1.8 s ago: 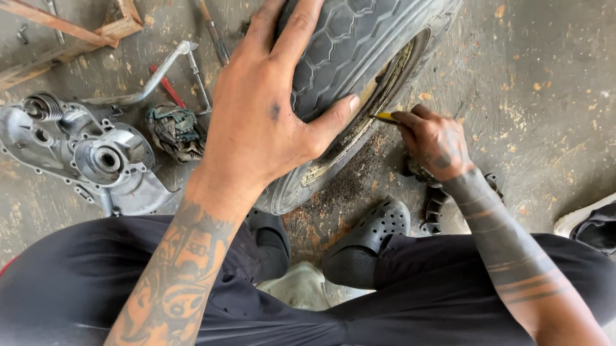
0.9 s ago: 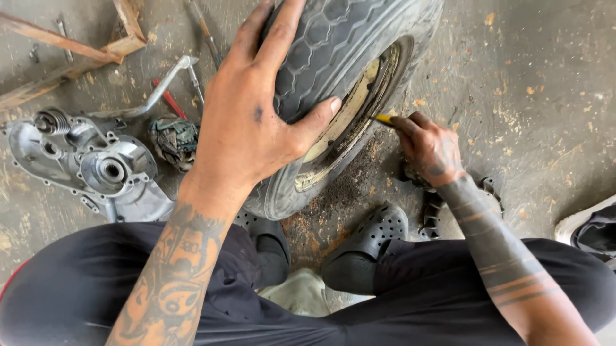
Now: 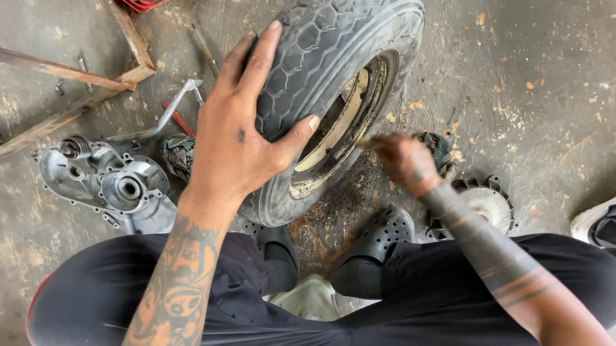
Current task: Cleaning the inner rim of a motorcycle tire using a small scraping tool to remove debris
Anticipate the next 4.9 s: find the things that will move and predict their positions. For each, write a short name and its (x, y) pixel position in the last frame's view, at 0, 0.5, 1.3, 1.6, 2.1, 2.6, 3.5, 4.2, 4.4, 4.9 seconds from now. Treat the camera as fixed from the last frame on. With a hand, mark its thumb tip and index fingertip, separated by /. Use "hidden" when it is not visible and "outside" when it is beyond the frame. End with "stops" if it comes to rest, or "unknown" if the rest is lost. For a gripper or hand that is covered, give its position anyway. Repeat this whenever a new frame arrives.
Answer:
black scooter tire on metal rim: (327, 106) (326, 105) (328, 107) (330, 108) (331, 108) (341, 108) (343, 111) (346, 109) (342, 109) (348, 109)
yellow utility knife: (370, 143) (371, 149) (363, 159) (352, 175) (360, 164) (365, 158) (343, 172) (333, 179) (349, 162) (365, 166)
left hand: (308, 125)/(276, 29) (310, 129)/(276, 35) (307, 127)/(274, 31) (305, 125)/(271, 28) (305, 124)/(271, 28) (320, 134)/(292, 37) (320, 137)/(292, 39) (318, 142)/(291, 45) (313, 139)/(286, 44) (315, 133)/(287, 40)
right hand: (375, 153)/(369, 146) (362, 157)/(354, 156) (368, 167)/(362, 157) (364, 174)/(353, 168) (371, 167)/(357, 160) (362, 164)/(352, 157) (351, 171)/(343, 164) (346, 177)/(339, 173) (354, 178)/(348, 168) (365, 174)/(359, 168)

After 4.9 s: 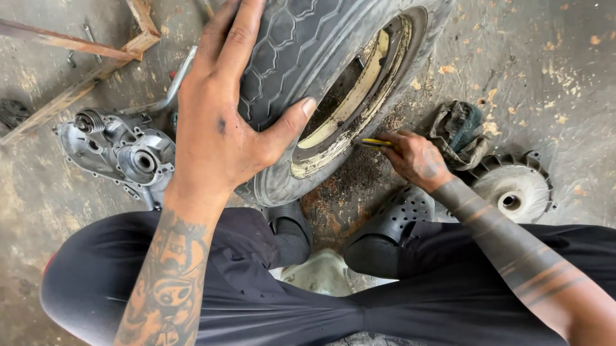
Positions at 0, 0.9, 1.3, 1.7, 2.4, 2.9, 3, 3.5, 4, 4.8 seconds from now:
black scooter tire on metal rim: (342, 79) (344, 76) (328, 87) (315, 101) (309, 131) (277, 108) (276, 104) (356, 123) (362, 110) (346, 139)
yellow utility knife: (377, 143) (338, 170) (396, 117) (401, 100) (481, 70) (459, 60) (454, 53) (491, 43) (544, 23) (512, 10)
left hand: (307, 109)/outside (312, 111)/outside (309, 119)/(264, 6) (311, 130)/(265, 23) (303, 148)/(261, 29) (252, 138)/(193, 78) (254, 132)/(200, 75) (315, 180)/(268, 80) (300, 170)/(261, 102) (283, 215)/(240, 136)
right hand: (377, 153)/(371, 145) (357, 167)/(348, 161) (396, 120)/(387, 115) (409, 101)/(407, 94) (483, 82)/(476, 80) (460, 68)/(458, 67) (457, 67)/(455, 66) (460, 52)/(479, 44) (511, 17)/(516, 38) (478, 18)/(490, 28)

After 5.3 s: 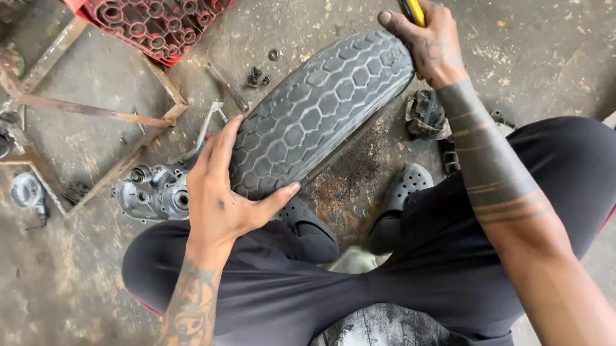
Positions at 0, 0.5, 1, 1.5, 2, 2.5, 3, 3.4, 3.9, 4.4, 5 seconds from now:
black scooter tire on metal rim: (322, 115) (315, 81) (336, 51) (313, 61) (311, 55) (309, 59) (312, 60) (313, 65) stops
yellow utility knife: (414, 12) (430, 35) (396, 88) (378, 79) (381, 97) (369, 102) (377, 96) (362, 116) (369, 103) (368, 110) (359, 125)
left hand: (292, 182)/(240, 114) (311, 98)/(252, 49) (355, 76)/outside (318, 66)/outside (321, 61)/outside (316, 55)/outside (310, 50)/(284, 0) (307, 53)/outside (308, 52)/(281, 5) (316, 52)/(285, 6) (318, 54)/(285, 2)
right hand: (385, 17)/(402, 32) (408, 52)/(418, 62) (398, 96)/(398, 87) (388, 84)/(378, 75) (380, 100)/(375, 91) (376, 104)/(373, 96) (380, 97)/(377, 90) (371, 113)/(364, 106) (380, 96)/(372, 93) (367, 104)/(358, 102) (359, 125)/(351, 121)

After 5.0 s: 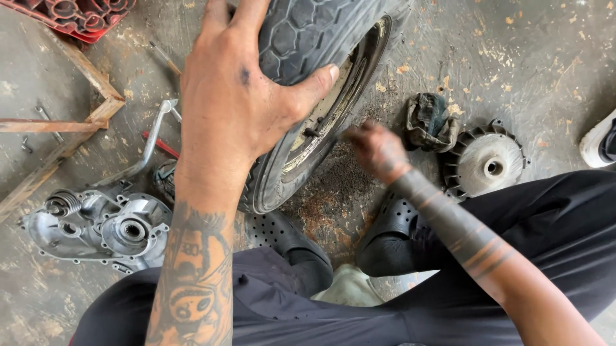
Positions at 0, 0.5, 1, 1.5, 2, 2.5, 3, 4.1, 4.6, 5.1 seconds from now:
black scooter tire on metal rim: (316, 88) (327, 86) (324, 85) (326, 84) (326, 83) (327, 89) (332, 88) stops
yellow utility knife: (350, 136) (354, 135) (351, 132) (351, 129) (348, 123) (344, 131) (346, 126) (336, 156) (325, 168) (326, 166)
left hand: (327, 71)/outside (325, 68)/outside (321, 64)/outside (319, 64)/outside (322, 67)/outside (316, 73)/outside (314, 77)/outside (316, 83)/outside (314, 78)/outside (314, 76)/outside
right hand: (351, 136)/(341, 130) (350, 145)/(343, 136) (348, 142)/(338, 133) (351, 133)/(339, 129) (349, 131)/(339, 126) (346, 136)/(336, 128) (347, 132)/(334, 126) (333, 166)/(326, 155) (321, 178)/(315, 163) (326, 171)/(317, 158)

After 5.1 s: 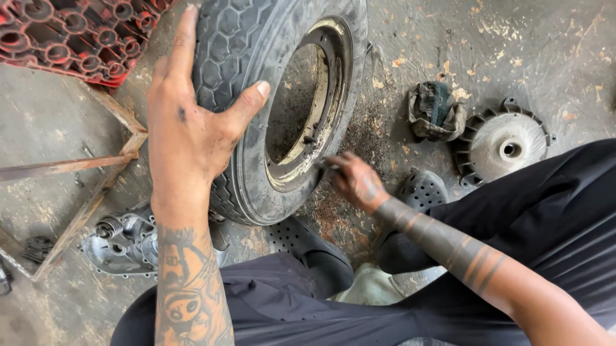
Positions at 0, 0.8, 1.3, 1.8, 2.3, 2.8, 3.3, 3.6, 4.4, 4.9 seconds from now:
yellow utility knife: (330, 165) (319, 177) (320, 173) (328, 168) (318, 188) (322, 190) (322, 189) (320, 193) stops
left hand: (261, 94)/(193, 11) (261, 90)/(190, 10) (261, 92)/(191, 15) (261, 92)/(192, 15) (265, 100)/(196, 20) (257, 99)/(190, 25) (261, 100)/(194, 29) (262, 102)/(193, 30) (259, 98)/(189, 26) (260, 97)/(188, 23)
right hand: (330, 171)/(320, 159) (319, 186)/(311, 171) (321, 180)/(313, 170) (324, 172)/(314, 163) (317, 194)/(307, 178) (318, 199)/(311, 184) stops

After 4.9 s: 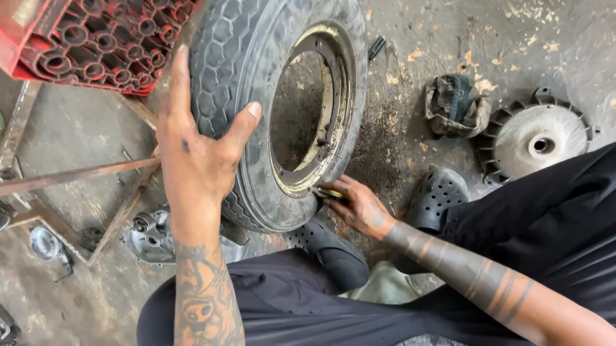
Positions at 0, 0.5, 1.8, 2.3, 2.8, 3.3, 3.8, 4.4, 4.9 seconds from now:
black scooter tire on metal rim: (279, 109) (281, 109) (284, 112) (283, 113) (278, 169) (282, 178) (313, 192) (358, 181) (353, 167)
yellow utility knife: (330, 193) (319, 197) (314, 196) (336, 182) (385, 147) (392, 145) (414, 177) (424, 109) (418, 102)
left hand: (254, 114)/(182, 53) (248, 116)/(180, 57) (250, 121)/(184, 65) (252, 124)/(181, 67) (241, 167)/(167, 130) (230, 187)/(204, 182) (251, 205)/(227, 208) (303, 212)/(299, 225) (316, 203)/(313, 216)
right hand: (330, 203)/(323, 187) (323, 208)/(314, 190) (321, 210)/(312, 193) (335, 188)/(332, 174) (378, 134)/(377, 126) (377, 125)/(379, 119) (390, 152)/(379, 149) (407, 112)/(429, 116) (404, 113)/(423, 110)

